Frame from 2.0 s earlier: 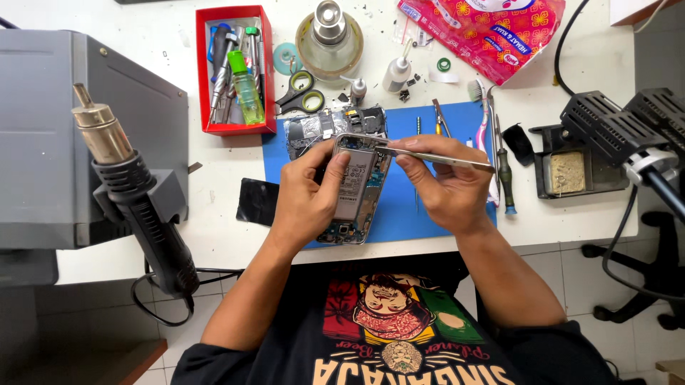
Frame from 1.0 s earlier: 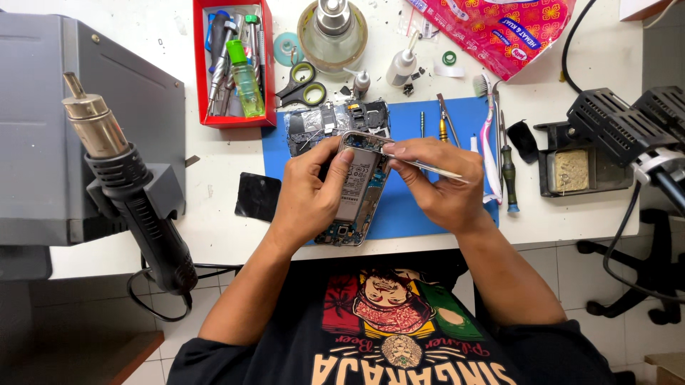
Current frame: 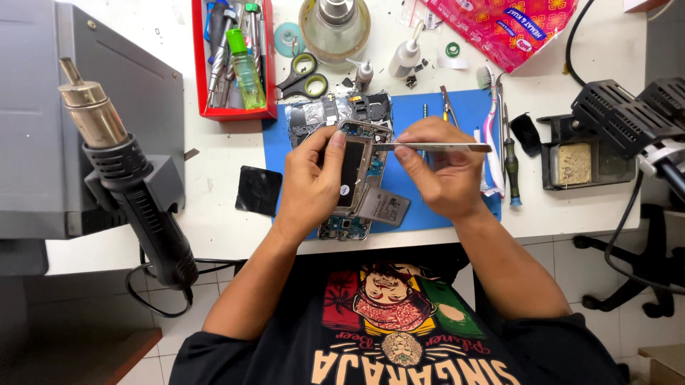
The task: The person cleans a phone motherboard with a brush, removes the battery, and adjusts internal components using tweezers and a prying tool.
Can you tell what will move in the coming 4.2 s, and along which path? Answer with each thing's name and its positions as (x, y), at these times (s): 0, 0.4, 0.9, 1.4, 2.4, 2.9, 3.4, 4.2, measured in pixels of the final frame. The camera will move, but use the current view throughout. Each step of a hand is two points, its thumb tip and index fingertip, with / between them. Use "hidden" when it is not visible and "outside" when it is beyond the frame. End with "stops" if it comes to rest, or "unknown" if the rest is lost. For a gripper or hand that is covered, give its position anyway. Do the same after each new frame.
opened smartphone frame: (352, 180) (349, 179) (339, 181) (329, 179) (339, 183) (344, 179) (345, 156) (348, 162)
silver phone battery: (383, 206) (378, 201) (372, 199) (420, 131) (415, 129) (413, 123) stops
flat metal prying tool with label: (437, 147) (417, 198) (406, 202) (452, 136) (427, 129) (449, 145) (405, 162) (413, 158)
blue phone motherboard: (371, 182) (367, 180) (356, 189) (346, 191) (355, 195) (364, 185) (366, 145) (365, 149)
left hand: (334, 135)/(354, 138) (327, 134)/(347, 139) (312, 139)/(332, 142) (298, 141)/(317, 143) (314, 139)/(332, 146) (305, 141)/(324, 144) (302, 156)/(292, 119) (333, 161)/(336, 141)
right hand: (394, 147)/(401, 141) (385, 191)/(390, 185) (376, 204)/(383, 184) (430, 121)/(444, 107) (420, 119)/(431, 105) (426, 131)/(422, 123) (358, 209)/(383, 132) (381, 206)/(396, 135)

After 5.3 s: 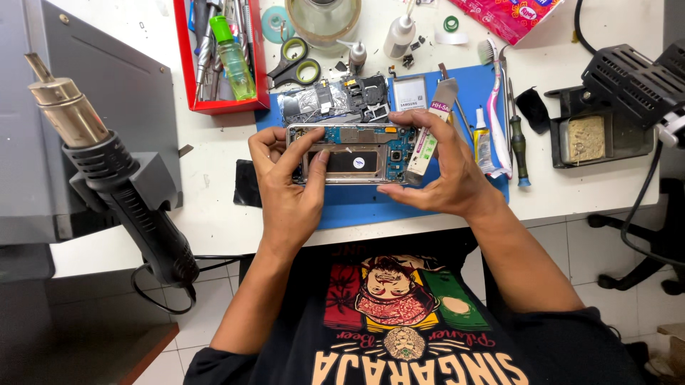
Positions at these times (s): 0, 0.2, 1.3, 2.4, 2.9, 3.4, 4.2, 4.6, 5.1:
opened smartphone frame: (351, 155) (347, 159) (345, 170) (345, 168) (339, 173) stops
flat metal prying tool with label: (430, 133) (423, 135) (417, 144) (423, 147) (402, 152) (414, 144) (404, 161) stops
blue phone motherboard: (365, 136) (360, 139) (357, 150) (358, 150) (352, 156) stops
left hand: (321, 154)/(320, 129) (316, 158)/(317, 132) (330, 157)/(329, 140) (337, 157)/(311, 146) (329, 164)/(307, 154) (325, 166)/(308, 160) (325, 168)/(310, 160) (325, 163)/(317, 145) (324, 161)/(324, 148)
right hand: (381, 185)/(414, 111) (376, 190)/(405, 115) (377, 201)/(402, 128) (377, 199)/(408, 129) (372, 202)/(386, 135) (383, 198)/(389, 135) (387, 206)/(384, 169) stops

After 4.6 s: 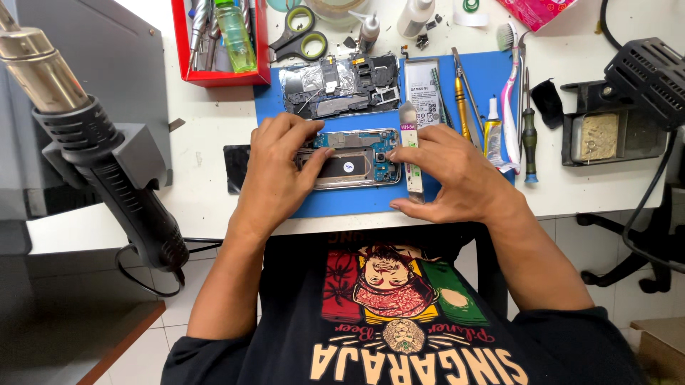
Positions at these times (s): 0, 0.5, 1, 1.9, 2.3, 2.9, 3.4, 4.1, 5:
flat metal prying tool with label: (411, 151) (414, 150) (421, 148) (426, 95) (422, 127) (415, 104) (395, 115) (407, 118) (396, 116)
blue phone motherboard: (358, 140) (359, 138) (360, 138) (353, 125) (349, 157) (361, 139) (365, 138) (375, 134) (366, 136)
left hand: (329, 145)/(322, 125) (328, 142)/(329, 129) (329, 139)/(330, 129) (313, 131)/(314, 116) (338, 162)/(334, 128) (351, 155)/(354, 139) (363, 155)/(360, 142) (378, 150)/(369, 138) (364, 151)/(358, 139)
right hand: (393, 198)/(390, 158) (395, 198)/(392, 157) (396, 194)/(396, 152) (394, 144)/(396, 121) (386, 131)/(385, 143) (387, 137)/(387, 129) (373, 139)/(377, 135) (387, 135)/(384, 131) (372, 134)/(374, 127)

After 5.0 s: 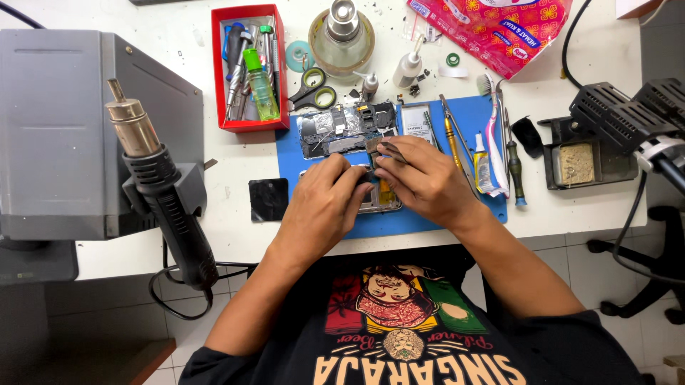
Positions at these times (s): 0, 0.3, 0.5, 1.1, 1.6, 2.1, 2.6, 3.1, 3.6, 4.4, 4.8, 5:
flat metal prying tool with label: (394, 153) (408, 137) (411, 133) (412, 122) (409, 124) (404, 131) (403, 129) (411, 125) (422, 113) (411, 133) (405, 141) (413, 137)
blue phone motherboard: (369, 170) (369, 169) (364, 157) (356, 135) (354, 138) (353, 132) (362, 135) (331, 130) (310, 139) (339, 133) (341, 136) (348, 126)
small phone camera module: hidden hidden hidden hidden hidden hidden (389, 157) (389, 148) (382, 137) (389, 134) stops
left hand: (368, 183)/(363, 173) (366, 176)/(361, 167) (355, 157)/(362, 166) (371, 153)/(370, 147) (370, 152)/(370, 150) (365, 154)/(367, 145) (368, 161)/(371, 147) (339, 158)/(343, 141) (319, 162)/(323, 148) (351, 155)/(354, 144) (358, 153)/(357, 143) (358, 151)/(360, 137)
right hand: (374, 168)/(376, 162) (385, 170)/(382, 162) (384, 169)/(387, 153) (390, 146)/(395, 140) (385, 150)/(392, 144) (389, 153)/(384, 147) (388, 161)/(382, 150) (397, 155)/(390, 143) (391, 132)/(390, 122) (384, 151)/(387, 139) (373, 172)/(379, 150) (378, 168)/(387, 146)

